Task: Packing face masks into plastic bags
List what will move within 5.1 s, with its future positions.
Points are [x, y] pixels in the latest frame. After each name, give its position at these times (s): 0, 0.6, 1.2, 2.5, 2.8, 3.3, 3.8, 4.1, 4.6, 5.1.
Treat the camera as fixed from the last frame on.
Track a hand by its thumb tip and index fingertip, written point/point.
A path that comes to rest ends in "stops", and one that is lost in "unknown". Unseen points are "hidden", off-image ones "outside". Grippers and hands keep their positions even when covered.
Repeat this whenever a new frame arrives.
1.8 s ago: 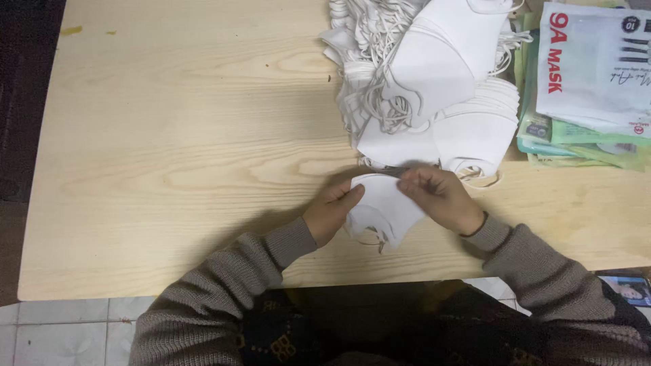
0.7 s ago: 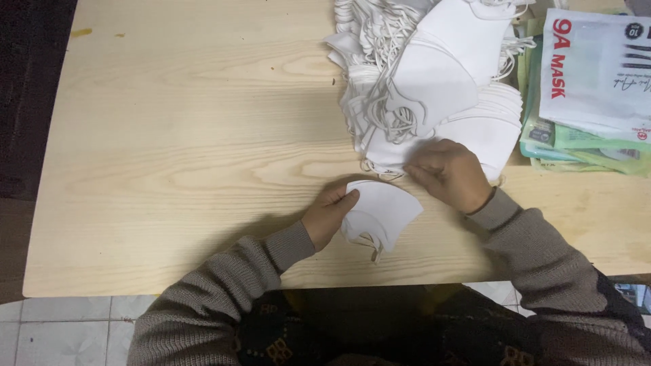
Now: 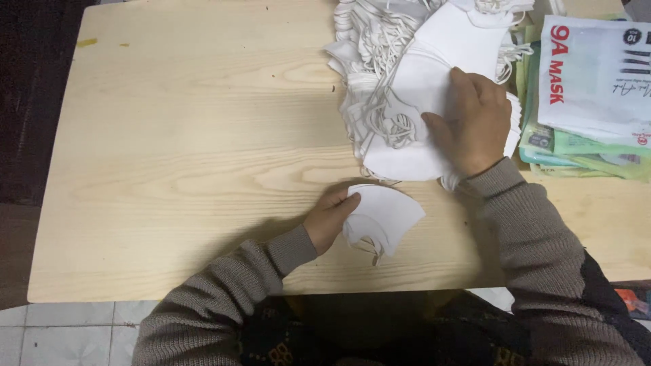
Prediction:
white face mask: [427, 89] [422, 156] [394, 213] hidden hidden hidden hidden hidden hidden hidden
white face mask: hidden hidden [427, 91] [427, 91] [427, 91] [423, 93] [416, 163] [400, 206] [392, 207] [401, 205]
left hand: [361, 194]/[371, 193] [356, 192]/[370, 183] [360, 184]/[375, 182] [365, 190]/[376, 191] [363, 188]/[374, 188] [357, 191]/[354, 157] [356, 187]/[367, 184] [361, 174]/[377, 180] [362, 179]/[377, 181] [362, 184]/[368, 183]
right hand: [432, 115]/[455, 72] [448, 147]/[450, 132] [416, 198]/[413, 183] [408, 197]/[407, 193] [429, 127]/[437, 117] [427, 109]/[448, 72] [433, 151]/[442, 127] [414, 192]/[412, 176] [416, 188]/[417, 179] [426, 182]/[424, 177]

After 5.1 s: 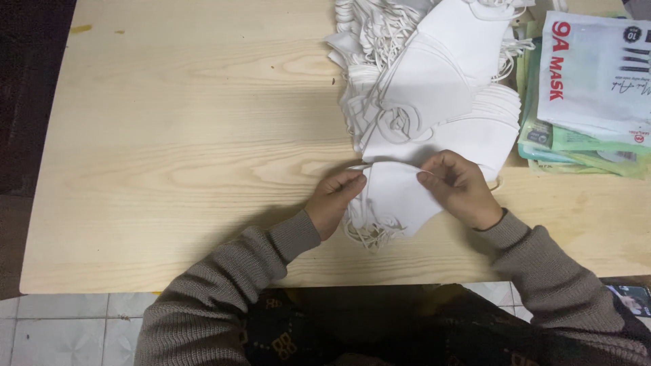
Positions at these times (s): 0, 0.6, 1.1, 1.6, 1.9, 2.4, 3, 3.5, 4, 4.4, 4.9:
small stack of white face masks: [380, 207] [388, 204] [389, 202] [397, 194] [399, 193] [393, 195] [391, 198] [388, 203] [392, 200] [389, 199] [387, 205]
white face mask: [425, 85] [425, 85] [425, 85] [425, 85] [425, 85] [422, 89] [451, 119] [390, 197] hidden hidden hidden
white face mask: hidden hidden hidden hidden hidden hidden hidden [439, 107] [434, 108] [439, 122] [398, 191]
left hand: [361, 177]/[367, 175] [363, 177]/[369, 186] [357, 164]/[372, 170] [359, 172]/[366, 162] [364, 179]/[383, 175] [365, 181]/[378, 178] [365, 186]/[374, 183] [372, 178]/[378, 183] [370, 176]/[376, 180] [364, 177]/[344, 194] [362, 161]/[379, 174]
right hand: [424, 176]/[422, 170] [409, 180]/[408, 175] [408, 179]/[409, 172] [434, 113]/[452, 75] [431, 115]/[448, 86] [446, 100]/[456, 86] [494, 107]/[496, 104] [413, 178]/[413, 174] [451, 129]/[470, 101] [483, 120]/[482, 119] [426, 173]/[423, 167]

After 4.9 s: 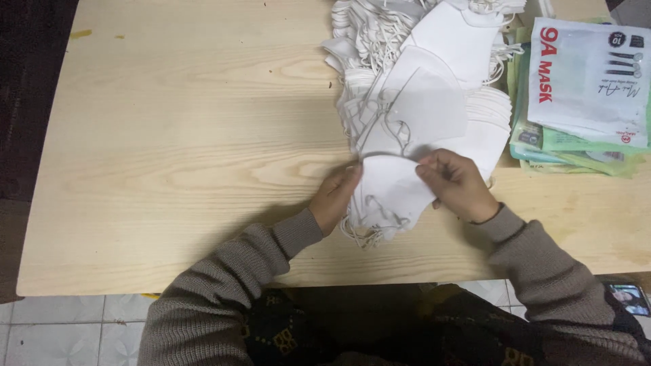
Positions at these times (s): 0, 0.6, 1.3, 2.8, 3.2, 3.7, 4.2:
small stack of white face masks: [384, 203] [389, 196] [386, 203] [391, 192] [381, 195] [392, 196] [388, 193]
white face mask: [427, 106] [425, 108] [416, 184] hidden hidden hidden hidden
white face mask: hidden hidden [422, 89] [412, 94] [437, 152] [395, 192] hidden
left hand: [359, 161]/[376, 174] [363, 177]/[370, 178] [369, 177]/[373, 165] [362, 164]/[366, 161] stops
right hand: [422, 172]/[419, 166] [435, 127]/[456, 96] [443, 164]/[440, 157] [434, 85]/[436, 67] [460, 130]/[463, 120] [405, 167]/[405, 164] [397, 158]/[399, 156]

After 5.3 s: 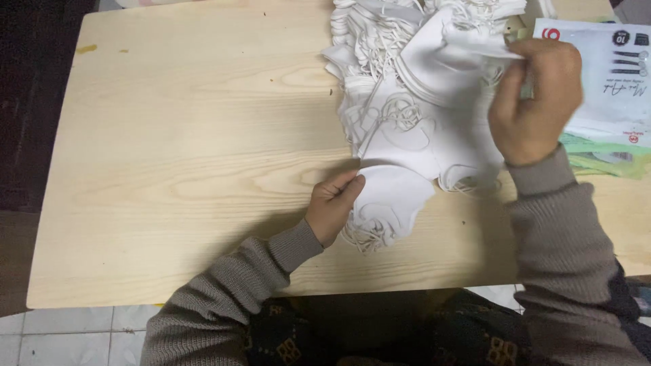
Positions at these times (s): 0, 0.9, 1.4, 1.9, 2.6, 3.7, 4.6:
small stack of white face masks: [389, 202] [390, 205] [358, 153] [371, 172] [395, 197] [364, 154] [377, 186]
white face mask: [476, 49] [391, 202] hidden hidden hidden hidden hidden
batch of folded white face masks: hidden hidden [380, 222] [380, 222] hidden [380, 215] [478, 148]
left hand: [361, 180]/[366, 172] [367, 177]/[376, 172] [315, 138]/[318, 123] [333, 148]/[337, 137] [361, 170]/[369, 161] [325, 145]/[328, 132] [344, 172]/[350, 157]
right hand: [525, 64]/[511, 52] [400, 176]/[404, 181] [392, 185]/[394, 170] [396, 191]/[400, 184] [440, 179]/[436, 174] [393, 208]/[401, 176] [506, 147]/[519, 132]

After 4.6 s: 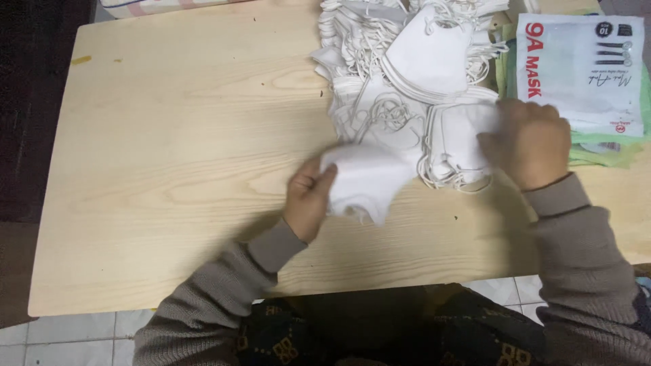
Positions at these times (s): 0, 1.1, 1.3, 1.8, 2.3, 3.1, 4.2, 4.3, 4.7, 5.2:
small stack of white face masks: [366, 181] [407, 249] [408, 250] [404, 248] [410, 245] [392, 227] [383, 197] [383, 196] [385, 209] [381, 198]
batch of folded white face masks: [466, 140] [479, 137] [479, 137] hidden hidden hidden hidden hidden hidden hidden
thick bundle of white face masks: hidden [373, 120] [370, 130] [482, 111] [484, 119] hidden [462, 151] [468, 164] [477, 128] [477, 128]
white face mask: hidden hidden hidden [384, 109] [384, 109] [367, 112] hidden hidden hidden hidden
left hand: [333, 168]/[339, 154] [384, 223]/[387, 225] [385, 224]/[388, 228] [386, 222]/[388, 230] [393, 218]/[398, 216] [366, 203]/[378, 198] [354, 182]/[362, 169] [354, 180]/[363, 169] [367, 182]/[377, 175] [352, 178]/[361, 171]
right hand: [494, 138]/[506, 123] [364, 155]/[363, 156] [363, 145]/[359, 146] [524, 97]/[553, 59] [411, 137]/[400, 124] [399, 92]/[409, 81] [502, 125]/[512, 112] [507, 144]/[504, 118] [383, 195]/[372, 168] [395, 178]/[394, 168]

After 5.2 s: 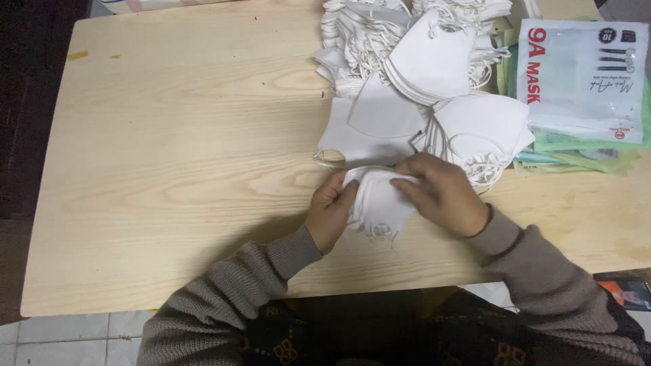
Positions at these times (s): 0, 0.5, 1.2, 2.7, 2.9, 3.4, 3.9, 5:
small stack of white face masks: [382, 201] [395, 219] [385, 211] [382, 223] [385, 228] [384, 224] [380, 222] [378, 221]
white face mask: [384, 108] [384, 108] [384, 108] [384, 108] [384, 108] [384, 108] [381, 102] [381, 220]
left hand: [353, 181]/[362, 174] [356, 183]/[369, 181] [361, 184]/[373, 185] [367, 186]/[378, 186] [363, 186]/[378, 187] [365, 204]/[373, 186] [362, 199]/[369, 187] [359, 201]/[367, 189]
right hand: [397, 182]/[396, 172] [395, 188]/[391, 181] [393, 194]/[392, 181] [375, 203]/[376, 193] [372, 205]/[374, 196] [363, 145]/[365, 127] [373, 135]/[375, 125] [385, 162]/[380, 157]

